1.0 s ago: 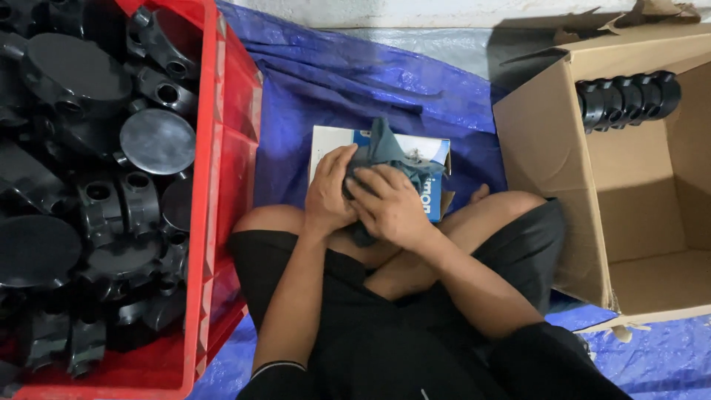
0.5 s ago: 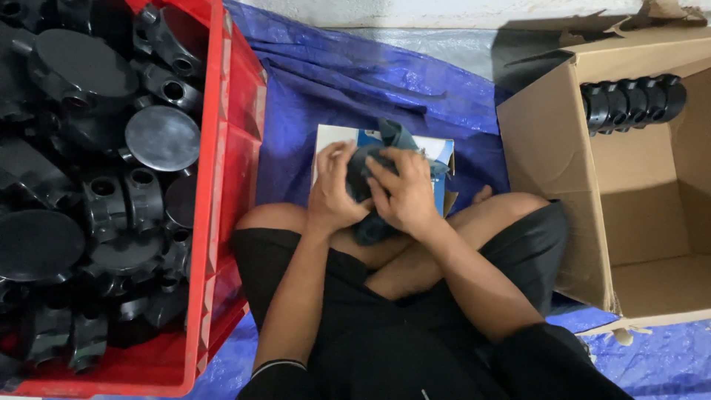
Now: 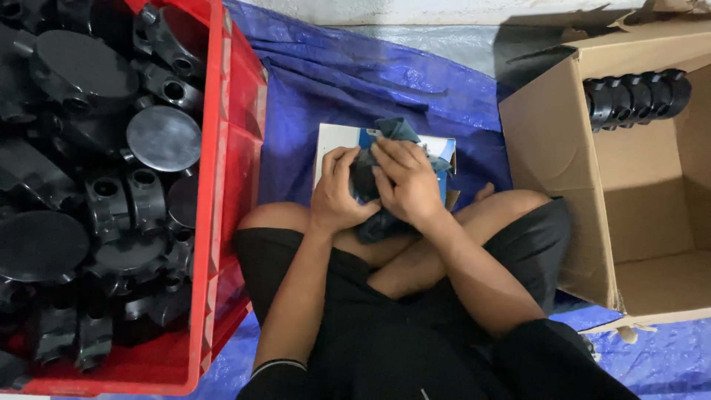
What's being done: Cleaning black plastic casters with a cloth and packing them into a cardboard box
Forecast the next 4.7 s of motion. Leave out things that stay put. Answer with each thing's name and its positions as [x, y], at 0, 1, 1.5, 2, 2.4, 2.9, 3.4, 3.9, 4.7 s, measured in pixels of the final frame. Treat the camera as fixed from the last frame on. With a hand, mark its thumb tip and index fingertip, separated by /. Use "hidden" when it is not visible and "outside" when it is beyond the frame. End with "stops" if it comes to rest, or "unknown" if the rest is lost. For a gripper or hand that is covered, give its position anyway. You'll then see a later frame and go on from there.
left hand: [376, 199]/[358, 146] [372, 194]/[359, 150] [372, 192]/[355, 151] [375, 189]/[355, 140] [381, 194]/[354, 144] [369, 183]/[353, 140] [379, 202]/[367, 145] [384, 209]/[368, 147] [375, 211]/[366, 153]
right hand: [375, 166]/[372, 148] [367, 183]/[356, 167] [368, 193]/[357, 180] [376, 187]/[367, 177] [376, 187]/[367, 176] [367, 190]/[357, 181] [380, 171]/[373, 159] [380, 180]/[372, 169] [372, 191]/[364, 185]

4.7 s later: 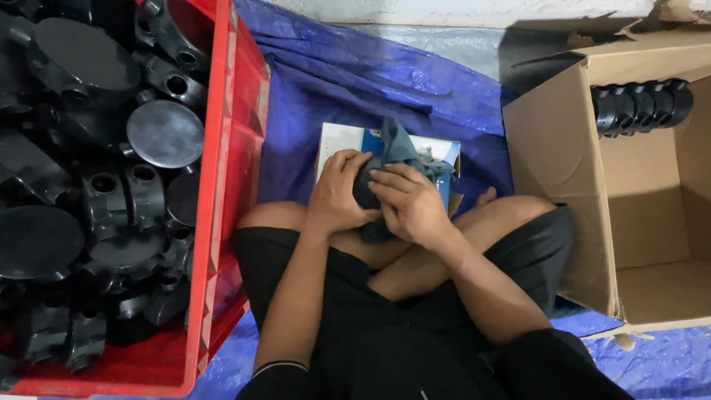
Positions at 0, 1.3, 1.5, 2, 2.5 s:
round black plastic caster: [371, 183] [365, 180] [372, 176] [358, 173] [363, 171]
left hand: [378, 213]/[370, 154] [376, 201]/[363, 146] [384, 204]/[360, 150] [377, 197]/[335, 147] [381, 198]/[333, 142]
right hand: [377, 193]/[369, 187] [369, 194]/[358, 181] [392, 167]/[386, 153] [403, 162]/[391, 153] [387, 187]/[375, 154]

